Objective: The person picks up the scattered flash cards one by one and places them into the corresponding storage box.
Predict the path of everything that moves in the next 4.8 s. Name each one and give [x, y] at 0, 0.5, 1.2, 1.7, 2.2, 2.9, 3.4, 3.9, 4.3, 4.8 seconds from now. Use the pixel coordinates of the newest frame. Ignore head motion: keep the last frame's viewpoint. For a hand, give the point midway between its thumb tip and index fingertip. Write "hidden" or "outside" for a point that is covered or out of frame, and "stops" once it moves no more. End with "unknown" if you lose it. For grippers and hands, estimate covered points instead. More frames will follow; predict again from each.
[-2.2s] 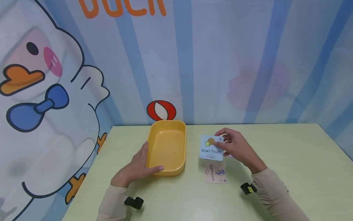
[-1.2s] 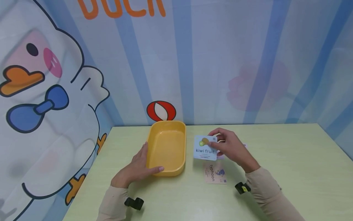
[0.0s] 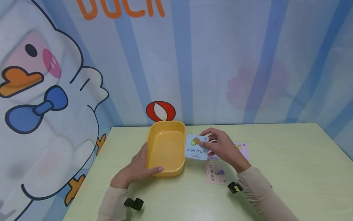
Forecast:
light blue kiwi fruit flash card: [196, 147] [194, 148] [190, 148] [186, 147] [184, 147] [180, 145] [179, 142] [176, 142] [173, 143] [172, 146]
right hand: [197, 138] [195, 139] [192, 138] [189, 138] [186, 139] [185, 138] [184, 135] [182, 135] [178, 137] [176, 140]

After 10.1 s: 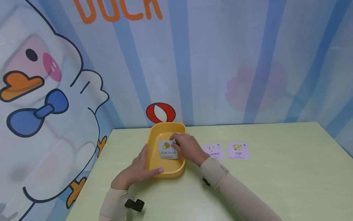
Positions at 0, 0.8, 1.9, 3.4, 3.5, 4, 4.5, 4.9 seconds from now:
light blue kiwi fruit flash card: [168, 150] [168, 150] [164, 158] stops

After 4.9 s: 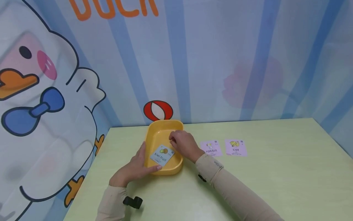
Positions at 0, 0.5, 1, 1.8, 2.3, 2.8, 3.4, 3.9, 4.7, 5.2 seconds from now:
right hand: [170, 139] [169, 139] [169, 141] [176, 139] [180, 138] [185, 139] [191, 139] [197, 139] [206, 137] [213, 137]

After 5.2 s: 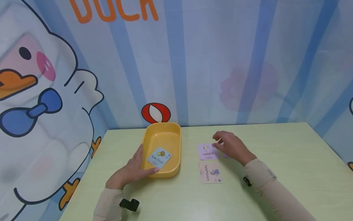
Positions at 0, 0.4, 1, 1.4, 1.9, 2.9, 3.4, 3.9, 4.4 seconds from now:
right hand: [210, 140] [215, 140] [220, 141] [223, 142] [224, 144] [226, 146] stops

